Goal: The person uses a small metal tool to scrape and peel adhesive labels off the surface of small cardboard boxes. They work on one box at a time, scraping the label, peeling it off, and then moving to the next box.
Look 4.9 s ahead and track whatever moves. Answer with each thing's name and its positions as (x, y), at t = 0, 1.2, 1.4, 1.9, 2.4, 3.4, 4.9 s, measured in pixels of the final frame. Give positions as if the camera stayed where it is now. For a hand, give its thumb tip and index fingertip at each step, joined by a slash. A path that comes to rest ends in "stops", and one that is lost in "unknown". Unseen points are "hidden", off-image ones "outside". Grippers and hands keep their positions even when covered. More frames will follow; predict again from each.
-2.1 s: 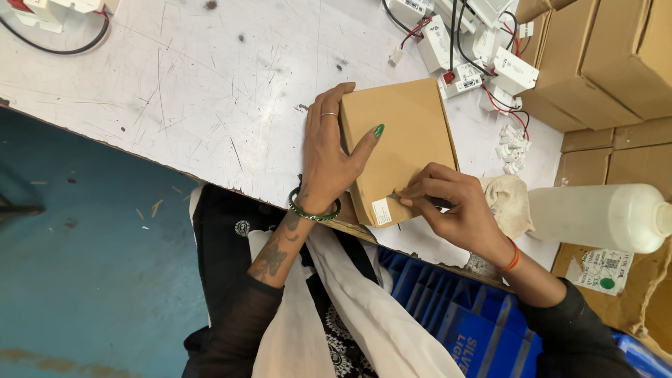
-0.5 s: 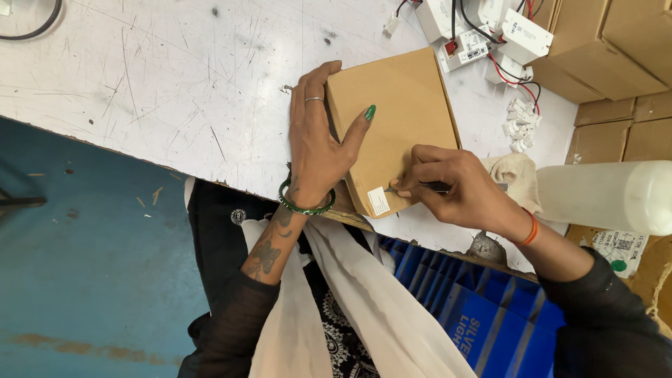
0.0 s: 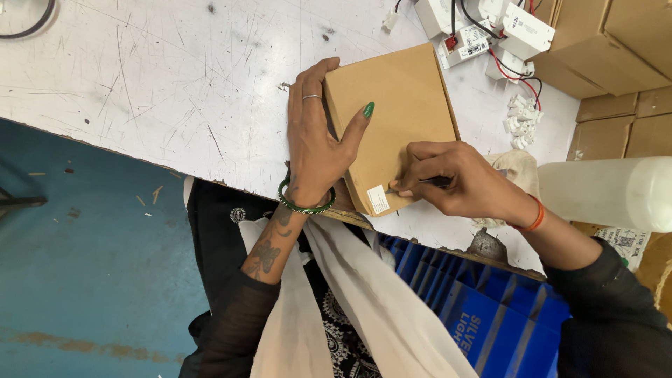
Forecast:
small brown cardboard box: (393, 126) (397, 125) (398, 125) (399, 118) (398, 116) (396, 114) (393, 109)
thin metal scraper blade: (420, 185) (427, 193) (431, 208) (436, 194) (432, 195) (429, 193) (426, 186)
right hand: (415, 191)/(408, 194) (415, 203)/(409, 200) (420, 220)/(415, 217) (420, 197)/(419, 187) (418, 198)/(422, 194) (413, 195)/(423, 195) (413, 191)/(421, 192)

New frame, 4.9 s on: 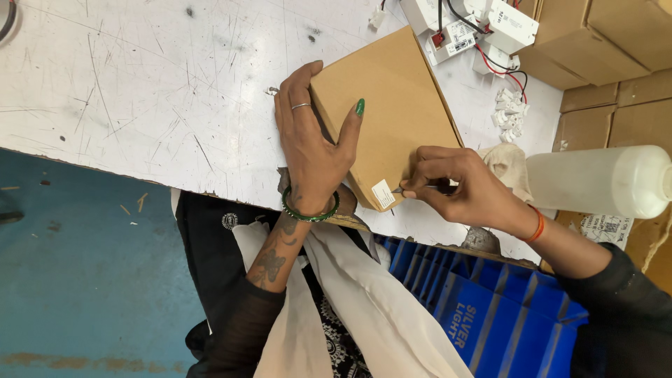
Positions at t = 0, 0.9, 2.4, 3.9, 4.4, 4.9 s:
right hand: (409, 194)/(417, 195) (417, 191)/(415, 195) (417, 197)/(426, 198) (422, 197)/(432, 198) (426, 199)/(425, 200) (418, 183)/(412, 171)

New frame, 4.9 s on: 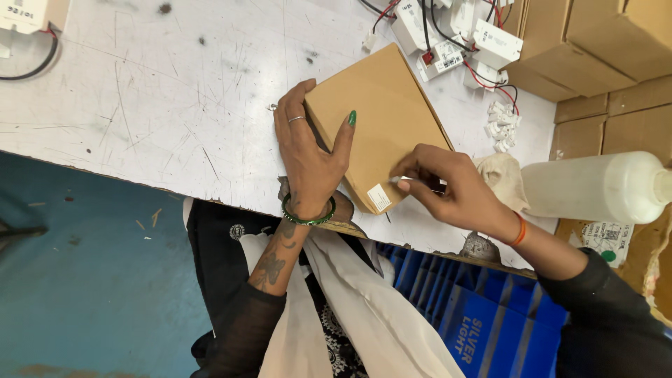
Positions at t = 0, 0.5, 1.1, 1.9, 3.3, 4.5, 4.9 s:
small brown cardboard box: (378, 124) (378, 122) (379, 123) (384, 124) (380, 120) (374, 123) (346, 107)
thin metal scraper blade: (417, 184) (414, 183) (414, 184) (420, 188) hidden (467, 187) (488, 158)
small white adhesive label: (378, 196) (378, 196) (378, 196) (378, 201) (378, 195) (434, 196) (451, 157)
left hand: (350, 119)/(310, 83) (347, 119)/(309, 84) (349, 118)/(309, 84) (345, 121)/(304, 84) (342, 115)/(303, 74) (344, 113)/(305, 70) (312, 99)/(263, 64)
right hand: (405, 187)/(400, 175) (396, 187)/(403, 187) (390, 190)/(389, 173) (399, 197)/(381, 187) (392, 189)/(377, 186) (439, 190)/(442, 189) (460, 155)/(455, 148)

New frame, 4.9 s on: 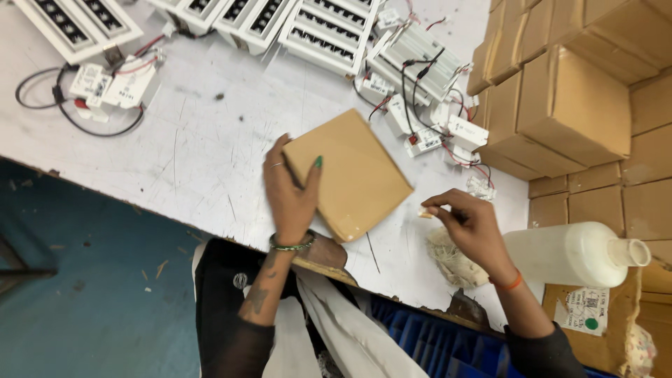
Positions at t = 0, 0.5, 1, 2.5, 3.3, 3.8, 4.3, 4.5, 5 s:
small brown cardboard box: (348, 174) (245, 173) (231, 193) (237, 193) outside stops
thin metal scraper blade: (454, 213) hidden hidden (408, 198) (398, 196) hidden hidden hidden (380, 191)
small white adhesive label: (425, 212) (403, 203) hidden hidden hidden hidden hidden hidden hidden
left hand: (318, 161)/(285, 135) (234, 181)/(184, 171) (232, 204)/(194, 195) (180, 206)/(176, 199) outside outside outside outside outside
right hand: (432, 210)/(427, 204) (424, 183)/(420, 175) (433, 187)/(438, 184) (357, 188)/(357, 177) (355, 199)/(346, 177) (352, 188)/(345, 173) (341, 182)/(337, 168) (347, 185)/(342, 171) (345, 188)/(342, 172)

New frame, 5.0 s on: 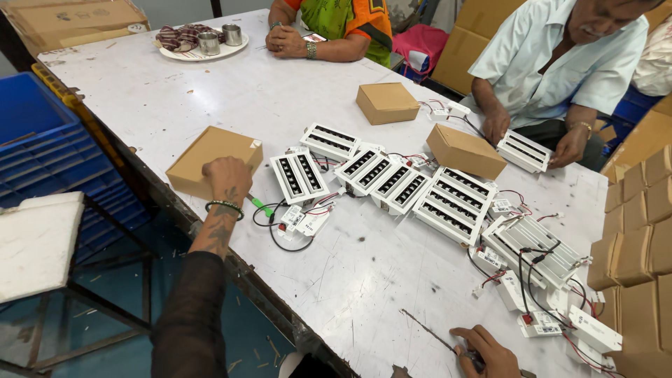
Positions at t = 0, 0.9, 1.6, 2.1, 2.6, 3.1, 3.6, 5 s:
small brown cardboard box: (214, 163) (166, 158) (392, 309) (440, 372) (434, 365) (432, 369) stops
thin metal scraper blade: (494, 364) (505, 370) (543, 351) (565, 360) outside outside outside outside
left hand: (249, 163)/(231, 169) (138, 164)/(138, 171) (372, 329)/(353, 310) (421, 353)/(402, 326) (526, 366)/(496, 322) (524, 374)/(500, 342) (519, 371)/(498, 347) (517, 370)/(495, 345)
right hand: (455, 348)/(454, 331) (461, 358)/(459, 339) (524, 343)/(523, 347) (551, 356)/(546, 344) outside outside stops

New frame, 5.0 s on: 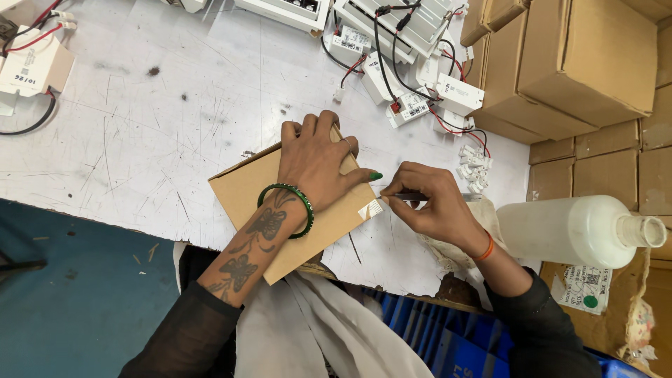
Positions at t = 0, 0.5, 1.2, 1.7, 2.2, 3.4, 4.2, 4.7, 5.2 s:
thin metal scraper blade: (405, 196) (404, 196) (405, 195) (408, 198) (413, 207) (400, 188) (396, 191) (434, 209) (409, 197)
left hand: (371, 177)/(350, 157) (370, 177)/(350, 158) (371, 178)/(350, 158) (371, 178)/(351, 158) (368, 163)/(343, 143) (363, 158)/(340, 142) stops
right hand: (391, 201)/(389, 197) (389, 200)/(392, 200) (391, 202)/(389, 202) (390, 207)/(392, 208) (398, 213)/(396, 212) (378, 190)/(380, 191) (373, 196)/(379, 192) (375, 204)/(378, 199) (381, 193)/(380, 190)

